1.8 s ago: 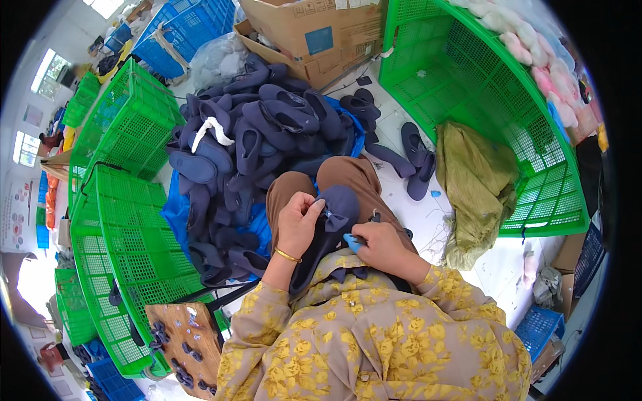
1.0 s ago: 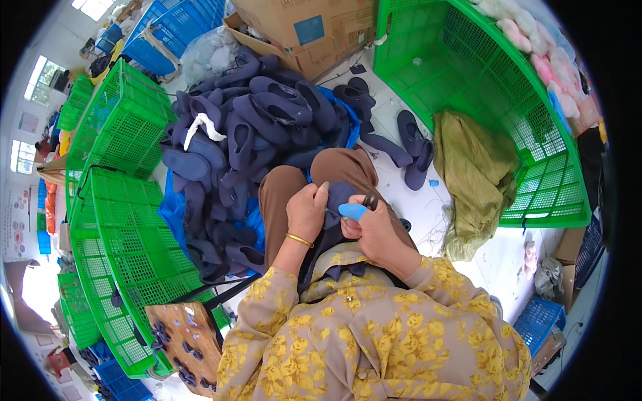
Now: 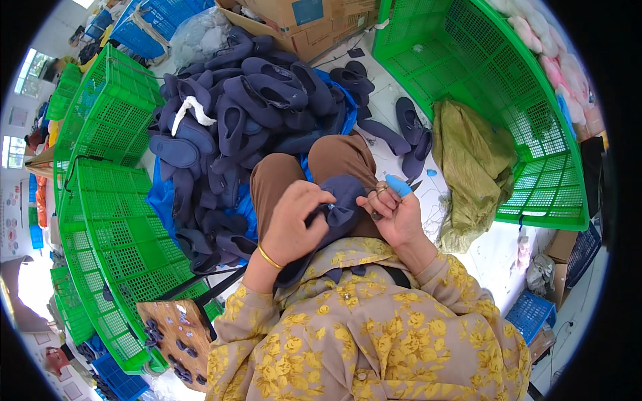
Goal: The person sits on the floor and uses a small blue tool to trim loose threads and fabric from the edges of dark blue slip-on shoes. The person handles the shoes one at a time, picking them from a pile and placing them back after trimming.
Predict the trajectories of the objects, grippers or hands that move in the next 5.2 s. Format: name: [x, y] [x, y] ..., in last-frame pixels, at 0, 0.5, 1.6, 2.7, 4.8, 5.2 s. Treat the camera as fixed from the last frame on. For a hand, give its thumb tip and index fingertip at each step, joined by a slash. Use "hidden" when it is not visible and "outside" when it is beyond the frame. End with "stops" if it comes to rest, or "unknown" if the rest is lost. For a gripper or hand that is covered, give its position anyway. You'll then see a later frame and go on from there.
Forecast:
small black thread snips: [409, 188] [416, 201] [376, 208] [370, 207] hidden hidden
left hand: [327, 212]/[331, 196] [327, 204]/[324, 202] [325, 203]/[325, 203] [325, 200]/[328, 205] [344, 204]/[333, 206] [328, 218]/[325, 217]
right hand: [390, 175]/[400, 200] [397, 201]/[402, 195] [346, 223]/[343, 221] [347, 217]/[345, 205] unknown

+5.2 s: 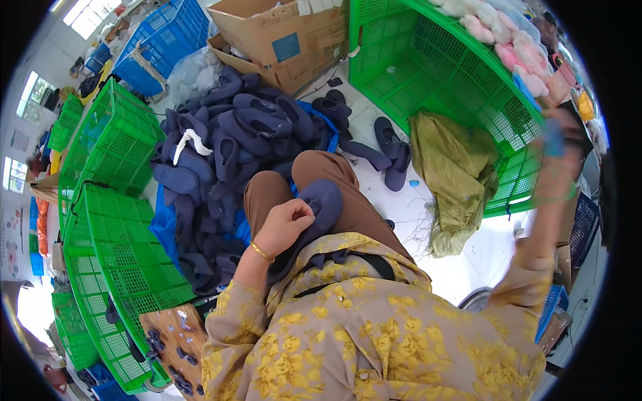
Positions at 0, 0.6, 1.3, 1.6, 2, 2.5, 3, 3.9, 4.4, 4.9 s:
small black thread snips: hidden [346, 186] [456, 204] [485, 210] [507, 214] [469, 212] [374, 207] [354, 199] [355, 198] [419, 165]
left hand: [312, 219]/[310, 219] [313, 218]/[313, 218] [297, 212]/[298, 213] [305, 207]/[294, 212] [317, 210]/[298, 211] [304, 207]/[305, 206] [315, 211]/[311, 211] [323, 230]/[324, 232] [315, 222]/[318, 223] [319, 220]/[318, 218]
right hand: [548, 129]/[545, 119] [330, 223]/[327, 215] [491, 213]/[492, 214] [498, 225]/[498, 224] [504, 223]/[506, 217] [433, 196]/[432, 190] [351, 233]/[356, 234] [341, 227]/[323, 218] [339, 229]/[331, 222] [407, 163]/[404, 162]

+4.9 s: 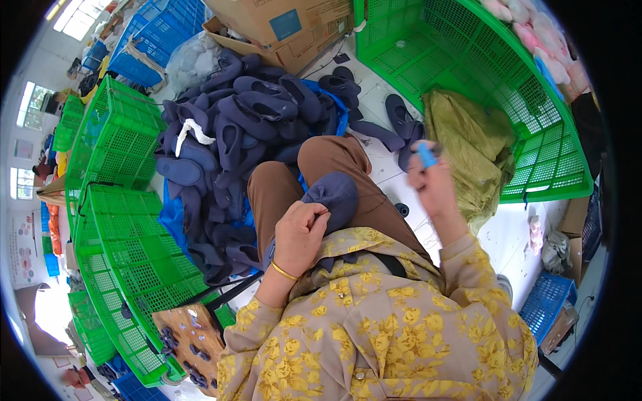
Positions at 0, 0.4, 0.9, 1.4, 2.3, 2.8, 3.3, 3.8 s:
navy slip-on shoe with bow: [321, 211] [326, 209] [328, 208] [332, 207] [325, 213] [324, 213] [314, 217] [181, 222]
small black thread snips: [433, 152] hidden hidden hidden [365, 192] [366, 191] [375, 189] [378, 192]
left hand: [325, 216]/[324, 214] [325, 209]/[322, 206] [333, 210]/[333, 208] [333, 208]/[336, 204] [322, 205]/[320, 207] [322, 204]/[321, 205] [297, 268]/[297, 257] [166, 258]/[168, 254]
right hand: [420, 149]/[417, 148] [546, 179]/[544, 178] [558, 187]/[558, 185] [577, 179]/[585, 172] [351, 222]/[349, 211] [348, 220]/[351, 209] [356, 215]/[348, 206] [367, 199]/[367, 195]

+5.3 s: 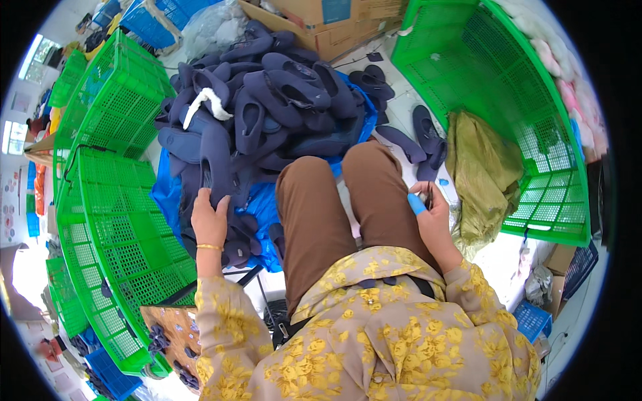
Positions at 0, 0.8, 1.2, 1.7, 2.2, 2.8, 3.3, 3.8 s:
navy slip-on shoe: [217, 163] [360, 212] stops
navy fabric bow: hidden [389, 281] [419, 267] [398, 243] [396, 244] [382, 269] [379, 279] [379, 292]
small black thread snips: [427, 196] [421, 249] [456, 254] [446, 232] [433, 242] [444, 239] [433, 244] [429, 250]
left hand: [222, 197]/[210, 192] [328, 259]/[330, 250] [364, 281]/[368, 270] [396, 260]/[393, 232] [385, 263]/[382, 223] [374, 269]/[373, 257] [370, 282]/[371, 274] [369, 290]/[368, 289]
right hand: [411, 195]/[412, 193] [399, 284]/[396, 276] [432, 264]/[430, 257] [423, 237]/[415, 228] [407, 252]/[402, 248] [412, 268]/[410, 259] [420, 279]/[399, 271] [419, 289]/[395, 282]

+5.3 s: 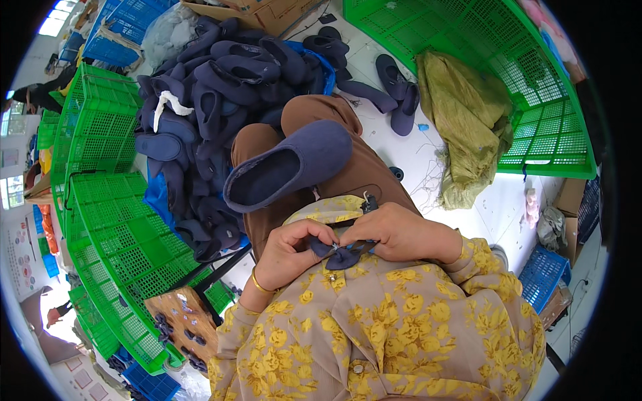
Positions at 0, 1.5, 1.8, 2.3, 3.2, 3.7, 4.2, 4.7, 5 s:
navy fabric bow: [334, 251] [328, 227] [326, 222] [310, 200] [320, 186] [317, 161] [315, 162] [315, 166] [311, 169]
small black thread snips: [369, 205] [372, 185] [372, 182] [492, 118] [388, 162] [366, 144] [361, 141] [359, 143] [367, 149]
left hand: [329, 249]/[331, 241] [321, 225]/[323, 214] [323, 222]/[327, 209] [299, 199]/[302, 197] [320, 183]/[319, 187] [302, 172]/[307, 167] [300, 170]/[308, 168] [309, 159]/[307, 171] [304, 169]/[306, 170]
right hand: [372, 243]/[343, 244] [351, 228]/[336, 218] [350, 225]/[337, 218] [483, 115]/[462, 95] [365, 198]/[348, 178] [329, 165]/[328, 156] [336, 168]/[324, 159] [335, 171]/[326, 162] [340, 174]/[335, 167]

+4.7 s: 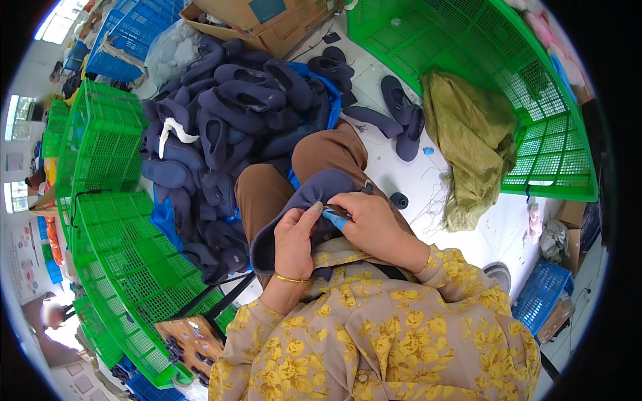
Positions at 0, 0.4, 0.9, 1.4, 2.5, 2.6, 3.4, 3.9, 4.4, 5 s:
navy slip-on shoe: [301, 212] [303, 214] [303, 214] [302, 216] [298, 222] [298, 222] [288, 237] [292, 232] stops
navy fabric bow: [323, 212] [319, 216] [316, 218] [316, 219] [319, 225] [319, 225] [303, 234] [313, 241] [315, 241] [318, 236]
small black thread snips: [366, 188] [374, 195] [369, 204] [365, 203] [359, 201] [359, 201] [387, 198] [404, 196] [359, 212] [356, 212]
left hand: [316, 205]/[314, 217] [312, 215]/[314, 216] [311, 221]/[315, 208] [311, 223]/[317, 209] [323, 233]/[329, 221] [323, 233]/[329, 221] [305, 239]/[305, 231] [309, 240]/[316, 234] [312, 238]/[319, 233] [316, 238]/[318, 232]
right hand: [342, 217]/[333, 207] [347, 221]/[342, 214] [352, 234]/[333, 220] [347, 232]/[331, 218] [330, 221]/[326, 211] [331, 221]/[326, 212] unknown

